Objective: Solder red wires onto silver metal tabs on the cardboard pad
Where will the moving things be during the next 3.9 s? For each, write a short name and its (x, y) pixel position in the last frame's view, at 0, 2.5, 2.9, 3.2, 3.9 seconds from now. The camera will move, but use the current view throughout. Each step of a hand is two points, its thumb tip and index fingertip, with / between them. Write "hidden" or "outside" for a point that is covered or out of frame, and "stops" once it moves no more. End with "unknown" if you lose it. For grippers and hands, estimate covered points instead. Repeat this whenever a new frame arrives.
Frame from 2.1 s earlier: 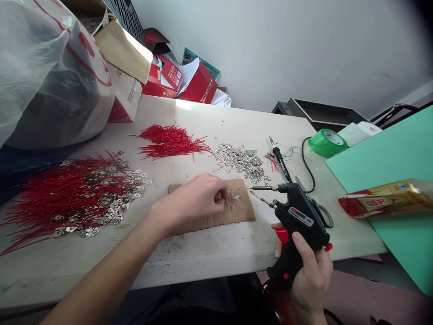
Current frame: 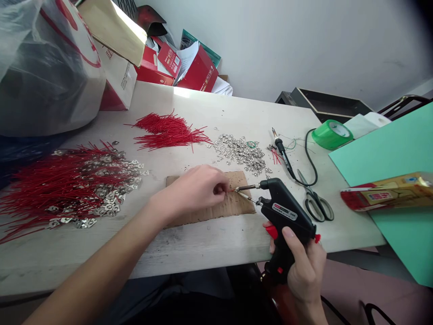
black soldering gun: (286, 217) (299, 225) (300, 221) stops
left hand: (220, 192)/(227, 197) (209, 240)/(200, 256) (224, 194)/(221, 194) (223, 193)/(217, 195) (216, 193)/(222, 193)
right hand: (284, 228)/(270, 225) (295, 234)/(285, 226) (296, 231)/(285, 228) (296, 228)/(287, 224) (295, 228)/(282, 223)

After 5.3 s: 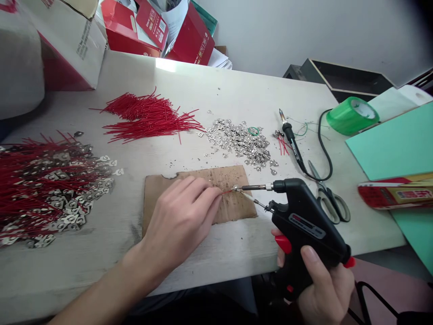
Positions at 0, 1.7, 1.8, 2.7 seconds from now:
black soldering gun: (309, 232) (301, 229) stops

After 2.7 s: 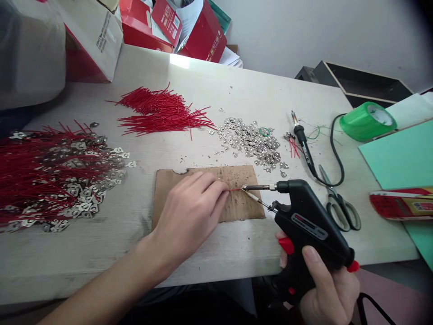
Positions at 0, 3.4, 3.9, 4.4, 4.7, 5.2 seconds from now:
left hand: (227, 191)/(226, 194) (172, 295)/(198, 211) unknown

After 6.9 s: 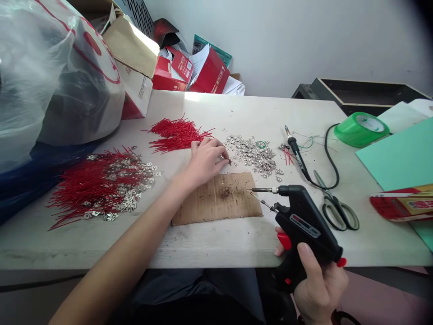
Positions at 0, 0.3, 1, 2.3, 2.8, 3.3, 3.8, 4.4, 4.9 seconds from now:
left hand: (227, 160)/(226, 161) (231, 162)/(232, 159) (226, 160)/(230, 167) (224, 162)/(226, 162) (216, 160)/(224, 164) stops
right hand: (299, 242)/(285, 236) (298, 241)/(284, 241) stops

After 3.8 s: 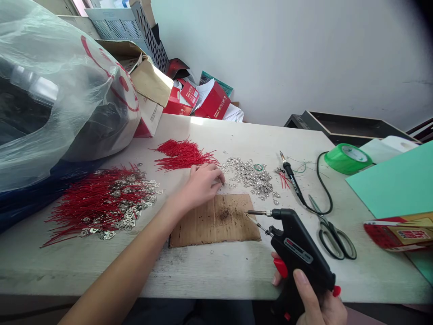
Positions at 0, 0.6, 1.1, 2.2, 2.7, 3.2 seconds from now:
black soldering gun: (300, 255) (300, 257) (299, 256) (301, 257) (330, 261) (330, 258)
silver metal tab: hidden hidden hidden hidden (234, 195) (245, 209)
left hand: (218, 183)/(222, 185) (218, 183)/(221, 186) (217, 184)/(223, 184) (220, 184)/(226, 186) (229, 196)/(233, 199) (242, 209)/(244, 215)
right hand: (292, 270)/(283, 269) (293, 270)/(285, 272) (293, 269)/(285, 271) (294, 269)/(285, 266) (321, 271)/(304, 264) (326, 270)/(304, 260)

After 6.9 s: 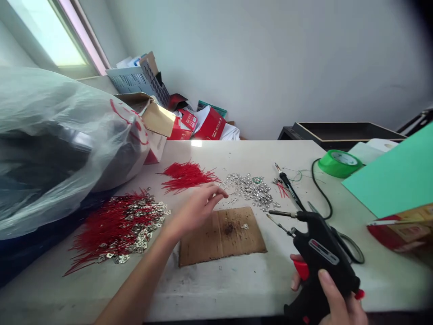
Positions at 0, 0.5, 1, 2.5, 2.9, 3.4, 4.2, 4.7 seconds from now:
black soldering gun: (322, 255) (336, 267) (334, 270) (299, 258) stops
short red wire: hidden (225, 224) (228, 231) (237, 228) stops
left hand: (222, 194)/(227, 198) (219, 224)/(224, 226) (219, 237)/(226, 234) (231, 229)/(233, 234) stops
right hand: (320, 268)/(305, 265) (338, 278)/(314, 277) (333, 276)/(313, 284) (298, 265)/(282, 265) (296, 265)/(282, 268) (295, 267)/(282, 267) (295, 265)/(282, 272) (294, 266)/(283, 276)

